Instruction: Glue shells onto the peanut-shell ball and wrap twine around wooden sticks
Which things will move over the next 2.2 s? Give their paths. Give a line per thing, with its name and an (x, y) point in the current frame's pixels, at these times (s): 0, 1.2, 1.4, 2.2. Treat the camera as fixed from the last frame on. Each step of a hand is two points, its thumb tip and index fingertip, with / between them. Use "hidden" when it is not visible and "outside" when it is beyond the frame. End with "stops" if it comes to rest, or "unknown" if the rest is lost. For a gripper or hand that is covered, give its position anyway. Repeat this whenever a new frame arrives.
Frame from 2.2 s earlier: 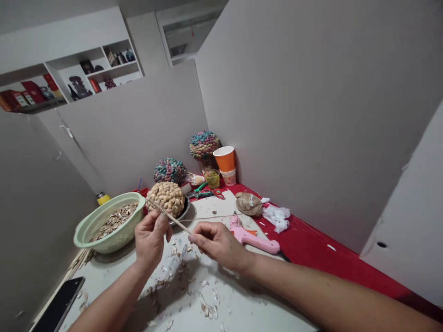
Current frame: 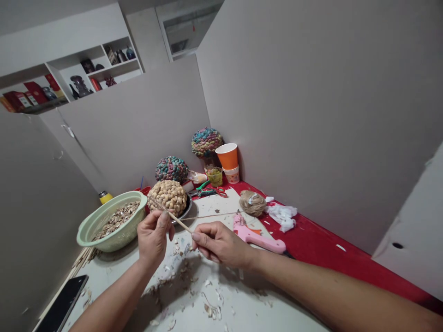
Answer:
left hand: (167, 213)/(170, 219) (169, 213)/(173, 210) (168, 212)/(168, 221) (170, 211)/(167, 223)

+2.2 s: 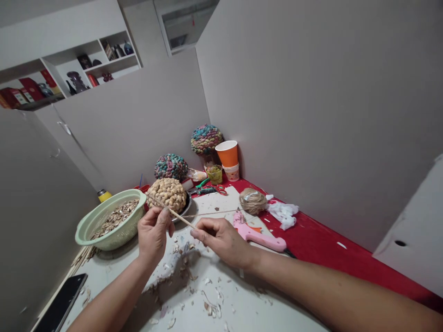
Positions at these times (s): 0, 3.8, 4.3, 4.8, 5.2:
twine-wrapped wooden stick: (183, 219) hidden hidden (120, 225) (174, 219)
ball of jute twine: (253, 201) (256, 153) (242, 167) (230, 181) (237, 183)
right hand: (189, 231)/(200, 243) (266, 141)/(241, 145) (236, 161)/(237, 157) (219, 173)/(218, 170) (173, 237)/(182, 241)

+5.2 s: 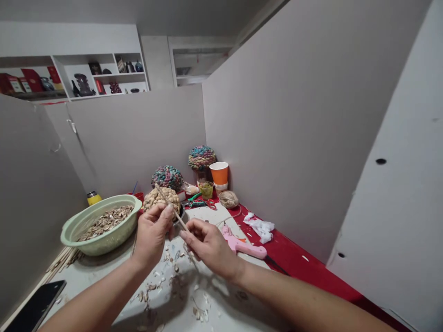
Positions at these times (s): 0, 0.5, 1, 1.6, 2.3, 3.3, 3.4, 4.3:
twine-wrapped wooden stick: (180, 219) (182, 221) (183, 225) (182, 228) stops
left hand: (174, 206)/(174, 214) (171, 218)/(171, 217) (171, 219)/(169, 224) (172, 221)/(175, 223) (169, 222)/(171, 224) (167, 222)/(171, 224) (167, 223)/(171, 221) (166, 222)/(169, 229)
right hand: (178, 235)/(184, 241) (187, 232)/(187, 241) (188, 236)/(188, 243) (186, 236)/(184, 249) (186, 238)/(188, 250) (186, 238)/(190, 252) (186, 239)/(188, 253) (184, 241)/(186, 247)

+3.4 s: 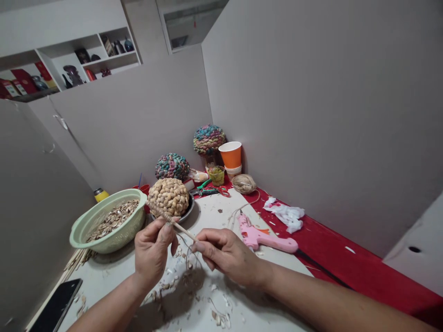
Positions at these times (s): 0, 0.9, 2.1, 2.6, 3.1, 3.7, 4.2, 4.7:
left hand: (169, 225)/(175, 221) (168, 223)/(173, 230) (170, 222)/(176, 211) (170, 221)/(177, 215) (174, 219)/(178, 217) (174, 221)/(178, 217) (176, 220)/(177, 225) (172, 221)/(173, 229)
right hand: (193, 245)/(198, 258) (191, 246)/(196, 251) (196, 239)/(198, 253) (198, 235)/(199, 256) (195, 227)/(200, 243) (196, 231)/(201, 253) (193, 236)/(198, 249) (190, 242)/(194, 247)

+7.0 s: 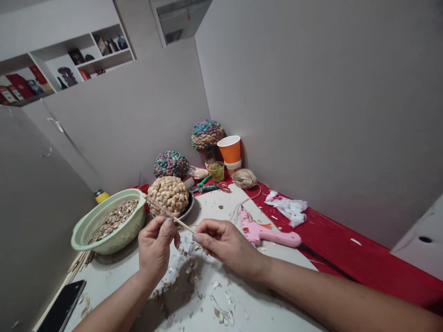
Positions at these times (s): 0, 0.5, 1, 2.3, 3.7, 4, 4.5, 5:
left hand: (171, 220)/(173, 229) (170, 222)/(175, 227) (171, 221)/(176, 223) (171, 224)/(175, 231) (172, 231)/(177, 218) (172, 224)/(178, 223) stops
right hand: (191, 235)/(197, 244) (193, 235)/(192, 250) (193, 235)/(196, 249) (192, 236)/(194, 248) (194, 238)/(193, 254) (193, 241)/(191, 258) (192, 240)/(193, 255) (191, 238)/(194, 252)

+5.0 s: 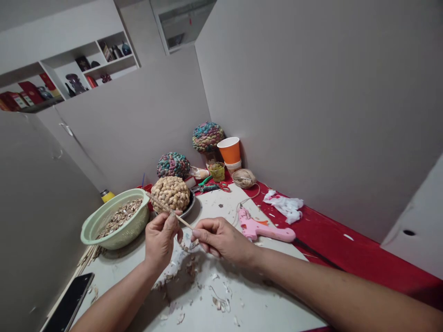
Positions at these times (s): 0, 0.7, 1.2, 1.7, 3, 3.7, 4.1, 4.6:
left hand: (174, 215)/(179, 216) (173, 216)/(178, 218) (173, 217)/(177, 222) (175, 217)/(178, 220) (174, 218)/(179, 215) (174, 219)/(179, 220) (174, 222)/(179, 225) (174, 220)/(178, 227)
right hand: (191, 230)/(194, 244) (191, 231)/(191, 243) (191, 231)/(192, 245) (192, 227)/(197, 235) (191, 231)/(197, 241) (191, 232)/(198, 242) (191, 234)/(193, 242) (191, 232)/(195, 246)

